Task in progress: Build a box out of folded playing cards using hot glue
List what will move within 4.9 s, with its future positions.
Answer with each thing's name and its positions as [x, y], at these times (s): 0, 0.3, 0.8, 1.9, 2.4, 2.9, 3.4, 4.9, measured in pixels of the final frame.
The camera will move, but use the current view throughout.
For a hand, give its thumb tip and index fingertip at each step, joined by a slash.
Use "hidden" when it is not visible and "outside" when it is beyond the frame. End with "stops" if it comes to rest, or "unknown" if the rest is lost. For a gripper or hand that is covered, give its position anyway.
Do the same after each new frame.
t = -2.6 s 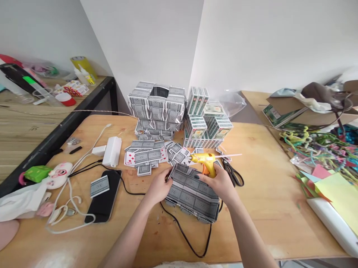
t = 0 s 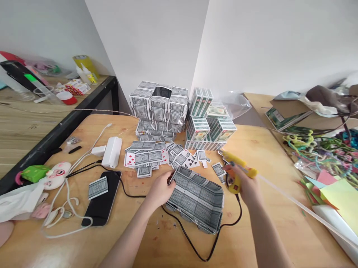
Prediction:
yellow hot glue gun: [238, 167] [260, 173] [245, 162] [247, 168] stops
left hand: [173, 181]/[179, 170] [176, 174]/[179, 165] [177, 171]/[180, 166] [178, 169]/[180, 168] [178, 168]/[180, 169] [178, 169]/[180, 168] [177, 174]/[181, 168] [175, 175]/[179, 165]
right hand: [232, 166]/[227, 168] [258, 171]/[254, 170] [230, 165]/[232, 171] [189, 172]/[180, 167] [188, 172]/[179, 167] [188, 174]/[179, 169] [189, 174]/[178, 170] [208, 180]/[205, 176]

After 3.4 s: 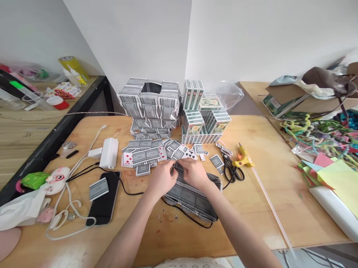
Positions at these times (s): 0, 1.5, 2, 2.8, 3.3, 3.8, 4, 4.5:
small folded playing card: [199, 149] [199, 149] [199, 149] [199, 149] [199, 149] [197, 150] [202, 149] [202, 164]
left hand: [174, 170]/[178, 163] [172, 171]/[175, 160] [172, 172]/[174, 166] [184, 168]/[186, 169] [184, 168]/[184, 171] [184, 166]/[186, 169] stops
right hand: [186, 168]/[176, 165] [205, 172]/[203, 169] [204, 169]/[202, 168] [194, 169]/[190, 169] [196, 164]/[193, 165] [197, 151]/[201, 153] [202, 150]/[206, 153] [208, 166]/[202, 166]

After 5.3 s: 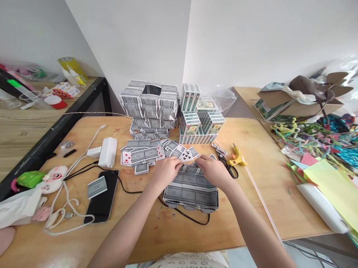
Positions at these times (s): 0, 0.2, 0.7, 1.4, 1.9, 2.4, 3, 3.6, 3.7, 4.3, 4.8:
left hand: [182, 165]/[183, 166] [181, 165]/[183, 166] [182, 165]/[184, 165] [182, 164]/[185, 165] [186, 169]/[188, 166] [187, 168]/[189, 166] [189, 167]/[191, 166] [187, 165]/[191, 166] [187, 165]/[190, 166] [187, 167]/[190, 168] [187, 167]/[191, 164]
right hand: [200, 164]/[196, 165] [197, 165]/[194, 167] [192, 164]/[189, 166] [197, 162]/[191, 162] [196, 164]/[192, 165] stops

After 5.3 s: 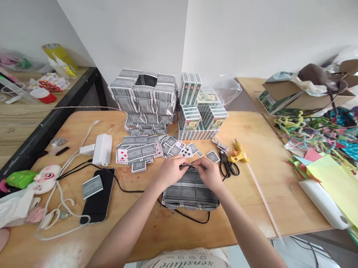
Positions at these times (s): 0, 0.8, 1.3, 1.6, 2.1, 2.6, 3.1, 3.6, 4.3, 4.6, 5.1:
shallow open playing-card box: [190, 188] [190, 188] [190, 187] [190, 188] [190, 188] [189, 187] [192, 181] [189, 186] [184, 188] stops
folded playing card: [213, 157] [213, 157] [213, 157] [213, 157] [213, 157] [213, 157] [213, 157] [213, 157] [212, 156] [210, 154] [199, 159]
left hand: [187, 167]/[190, 167] [185, 166]/[187, 169] [181, 167]/[184, 164] [178, 165]/[180, 166] [177, 167]/[178, 171] [184, 169]/[182, 169] [183, 163]/[180, 164] [179, 166]/[175, 166] [178, 166]/[180, 167] [182, 165]/[181, 167] [183, 165]/[182, 166]
right hand: [198, 165]/[194, 167] [197, 166]/[192, 169] [194, 166]/[190, 167] [193, 164]/[187, 166] [192, 165]/[187, 167] [198, 166]/[192, 168] [214, 158]/[210, 155] [209, 167]/[207, 162] [212, 161]/[214, 162] [213, 156]/[212, 157] [202, 159]/[198, 161]

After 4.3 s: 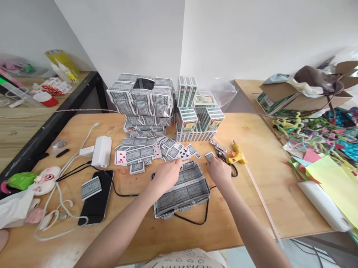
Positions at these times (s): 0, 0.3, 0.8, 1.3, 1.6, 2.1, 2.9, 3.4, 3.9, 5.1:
folded playing card: [210, 157] [208, 155] [196, 161] [187, 161] [185, 163] [184, 163] [184, 163] [190, 164] stops
right hand: [210, 163]/[212, 163] [211, 157]/[210, 159] [199, 160]/[195, 162] [192, 161]/[193, 167] [190, 164]/[191, 167] [189, 163]/[187, 166] [188, 163]/[184, 165] [198, 162]/[195, 165] stops

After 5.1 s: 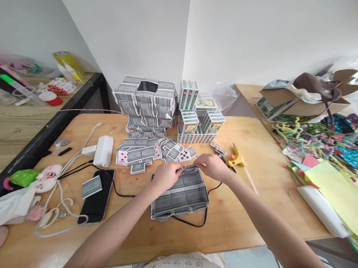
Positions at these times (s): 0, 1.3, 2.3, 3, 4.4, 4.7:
right hand: [196, 165]/[193, 166] [191, 167]/[186, 169] [198, 163]/[197, 167] [197, 163]/[196, 166] [193, 169]/[191, 171] [191, 170]/[190, 172]

